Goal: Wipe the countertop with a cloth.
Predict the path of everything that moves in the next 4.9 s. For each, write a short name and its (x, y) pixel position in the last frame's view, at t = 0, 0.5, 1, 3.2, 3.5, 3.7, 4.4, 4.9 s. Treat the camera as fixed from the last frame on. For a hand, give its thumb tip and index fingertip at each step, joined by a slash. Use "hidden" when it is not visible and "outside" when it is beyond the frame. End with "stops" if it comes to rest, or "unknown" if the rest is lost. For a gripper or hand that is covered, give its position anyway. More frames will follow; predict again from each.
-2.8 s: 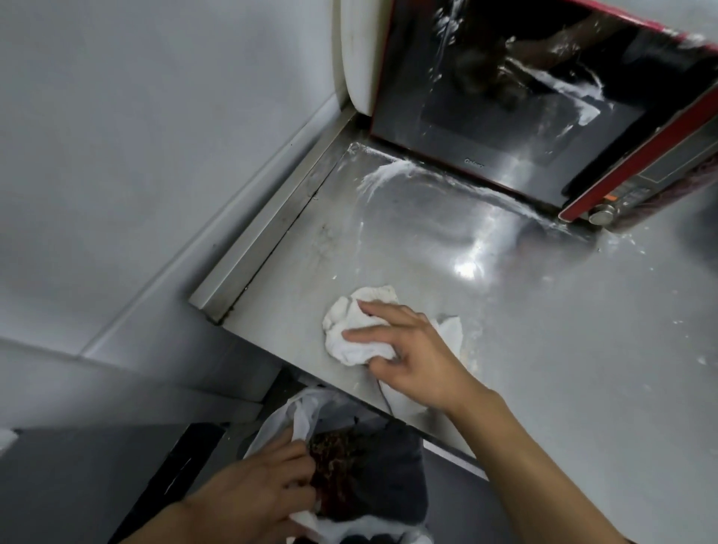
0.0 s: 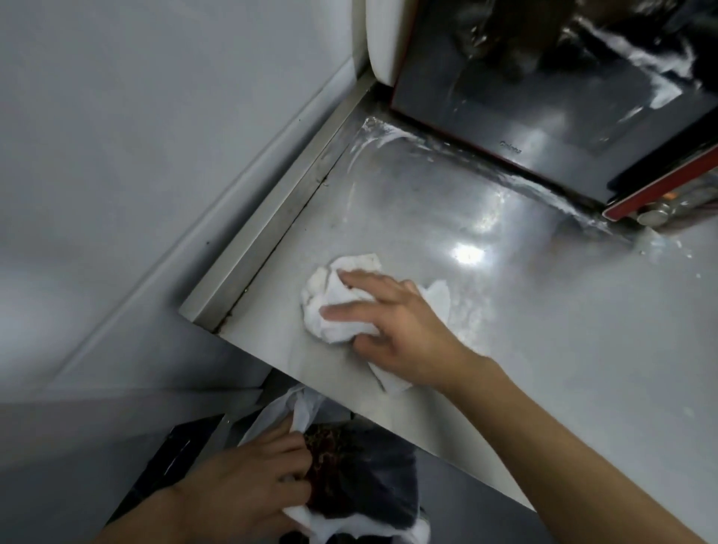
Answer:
white cloth: (368, 314) (366, 365) (379, 434) hidden hidden (366, 329) (402, 449) (490, 376)
small trash can with white liner: (342, 469) (340, 475) (332, 484) hidden hidden (342, 474) (341, 490) (340, 505)
left hand: (301, 497)/(298, 493) (318, 516)/(289, 511) outside/(281, 528) unknown
right hand: (356, 342)/(326, 317) (351, 399)/(319, 372) (385, 457)/(349, 439) unknown

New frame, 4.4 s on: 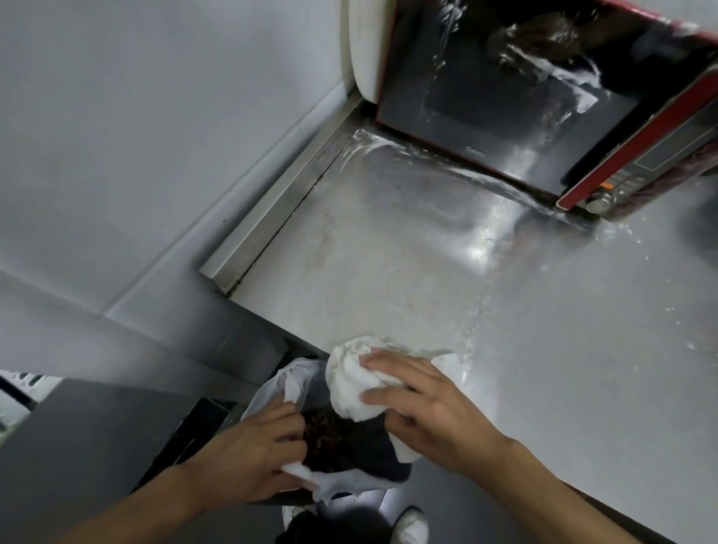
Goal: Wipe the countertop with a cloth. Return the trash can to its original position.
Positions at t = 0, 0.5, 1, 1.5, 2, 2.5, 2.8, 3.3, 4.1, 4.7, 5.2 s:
white cloth: (381, 387) (454, 328) stops
small trash can with white liner: (332, 432) (330, 436) (247, 503) outside outside (3, 386) (105, 332) (169, 308) (150, 303) (150, 303) hidden
left hand: (313, 471)/(288, 460) (312, 499)/(288, 486) outside outside outside outside (59, 375)/(65, 364) (122, 339)/(135, 326) outside unknown
right hand: (389, 404)/(366, 394) (429, 419)/(416, 409) (331, 506)/(311, 522) outside outside (49, 352)/(65, 340) (140, 323)/(156, 316) (190, 325)/(208, 323) outside unknown

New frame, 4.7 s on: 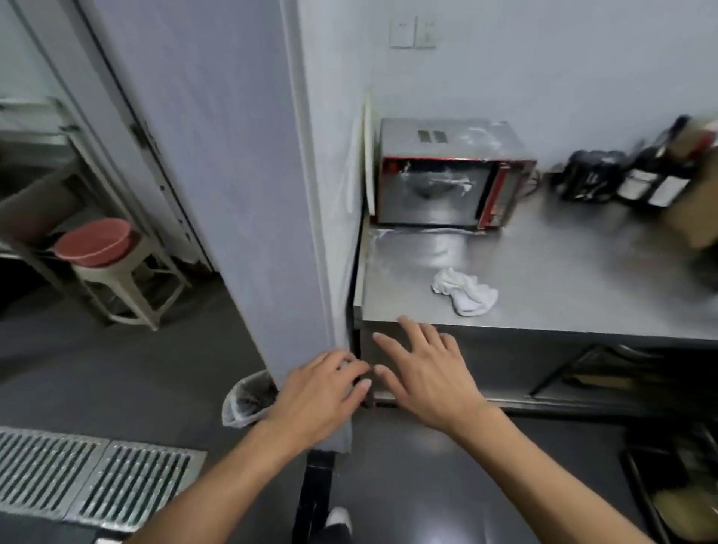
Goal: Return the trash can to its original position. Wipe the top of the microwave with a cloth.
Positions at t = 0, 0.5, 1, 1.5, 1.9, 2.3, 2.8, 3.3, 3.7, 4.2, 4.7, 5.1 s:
white cloth: (464, 293) (464, 293) (472, 299) (471, 301) (472, 282) (472, 289) (484, 223) (467, 269) (484, 256) (471, 269) (471, 273) (500, 255)
left hand: (367, 378)/(367, 367) (460, 293)/(457, 293) (471, 280)/(480, 272) (474, 285)/(469, 277) (478, 260)/(473, 261) (479, 272)/(477, 271) (473, 210)/(470, 212) (461, 292)/(465, 281) (474, 252)/(470, 254) (471, 273)/(465, 266) (461, 295)/(455, 276) (454, 297)/(449, 285)
right hand: (377, 369)/(380, 344) (493, 321)/(496, 302) (488, 328)/(490, 309) (492, 310)/(492, 301) (486, 273)/(489, 267) (480, 291)/(490, 284) (507, 224)/(507, 207) (504, 297)/(499, 284) (504, 248)/(503, 252) (476, 265)/(474, 257) (471, 281)/(470, 273) (486, 250)/(493, 243)

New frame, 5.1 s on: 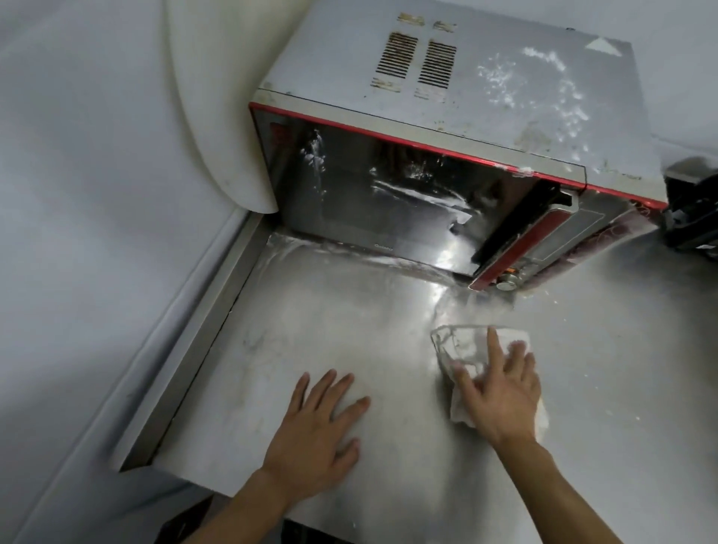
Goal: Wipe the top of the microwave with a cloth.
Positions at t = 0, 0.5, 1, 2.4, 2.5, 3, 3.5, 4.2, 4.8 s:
white cloth: (487, 375) (522, 394) (468, 381) (324, 293) (337, 308) (294, 270) (316, 291) (312, 347) (248, 383)
left hand: (357, 446)/(365, 404) (364, 438)/(364, 406) (368, 438)/(366, 402) (367, 442)/(371, 403) (366, 444)/(371, 403) (363, 440)/(363, 401) (366, 440)/(370, 402) (345, 504)/(354, 460) (219, 453)/(218, 439)
right hand: (460, 362)/(487, 333) (502, 407)/(495, 380) (454, 400)/(449, 371) (300, 303)/(299, 265) (317, 323)/(313, 285) (265, 276)/(273, 238) (294, 295)/(295, 258) (307, 369)/(281, 341) (220, 424)/(205, 391)

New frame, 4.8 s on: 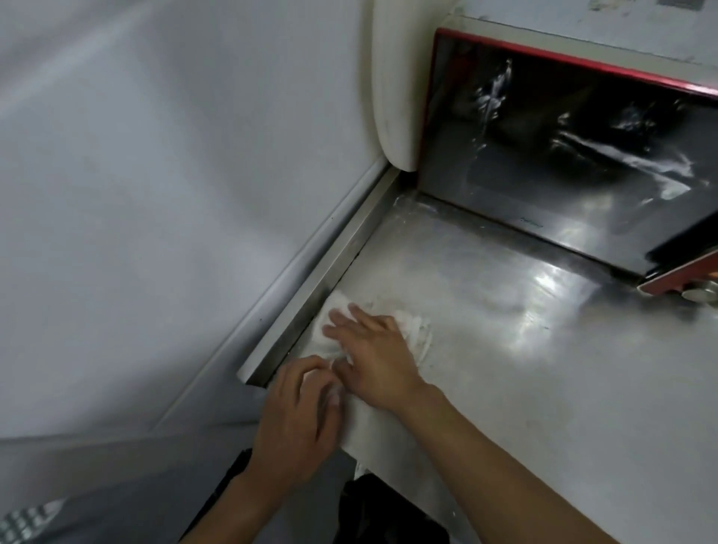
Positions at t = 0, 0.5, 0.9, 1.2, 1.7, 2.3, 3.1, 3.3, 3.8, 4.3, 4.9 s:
white cloth: (361, 337) (459, 403) (543, 391) (551, 379) (564, 361) (606, 459) (587, 504) (552, 448) (575, 390) (571, 380) (627, 378)
left hand: (333, 393)/(333, 380) (417, 409)/(421, 366) (546, 414)/(558, 372) (581, 405)/(580, 360) (596, 401)/(607, 350) (616, 510)/(651, 464) outside/(633, 525) (558, 493)/(581, 448) (605, 433)/(597, 392) (549, 340)/(534, 308) (624, 318)/(627, 319)
right hand: (332, 369)/(321, 334) (476, 438)/(440, 418) (623, 410)/(598, 375) (637, 436)/(637, 401) (661, 457)/(670, 418) outside outside (709, 499)/(708, 463) (706, 500)/(702, 467) (694, 458)/(698, 470) (670, 364)/outside

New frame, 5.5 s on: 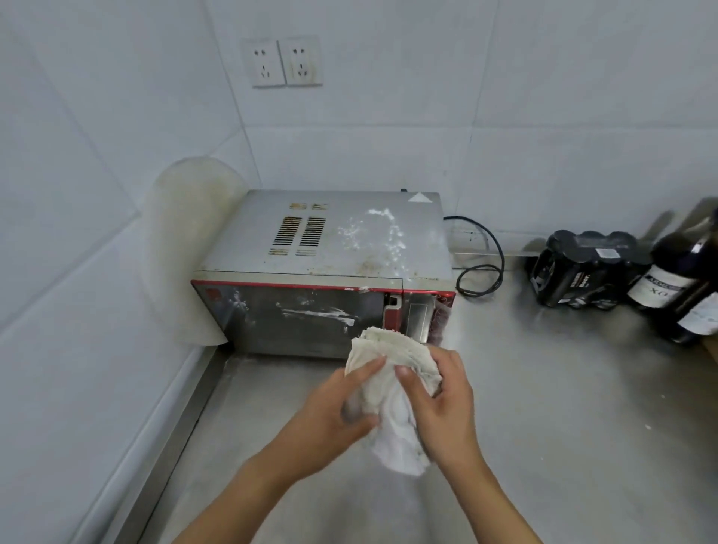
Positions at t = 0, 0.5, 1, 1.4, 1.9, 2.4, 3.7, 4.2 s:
white cloth: (393, 398) (411, 360) (432, 280) (435, 279) (452, 271) (445, 275) (442, 267) (448, 270)
left hand: (381, 415)/(386, 357) (397, 367)/(405, 311) (427, 268)/(426, 240) (431, 297)/(432, 249) (436, 241)/(428, 221) (413, 271)/(410, 262) (409, 311)/(420, 288) (407, 310)/(420, 285)
right hand: (400, 365)/(409, 346) (441, 330)/(428, 311) (430, 257)/(446, 240) (435, 310)/(441, 257) (454, 251)/(459, 238) (432, 273)/(432, 250) (432, 258)/(417, 245) (442, 262)/(422, 239)

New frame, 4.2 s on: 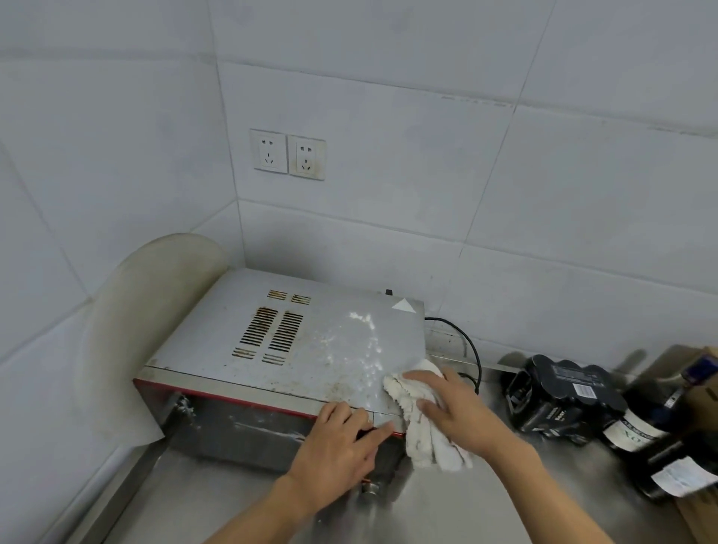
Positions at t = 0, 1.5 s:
white cloth: (424, 415) (427, 442)
right hand: (419, 401)/(401, 374) (416, 423)/(399, 406)

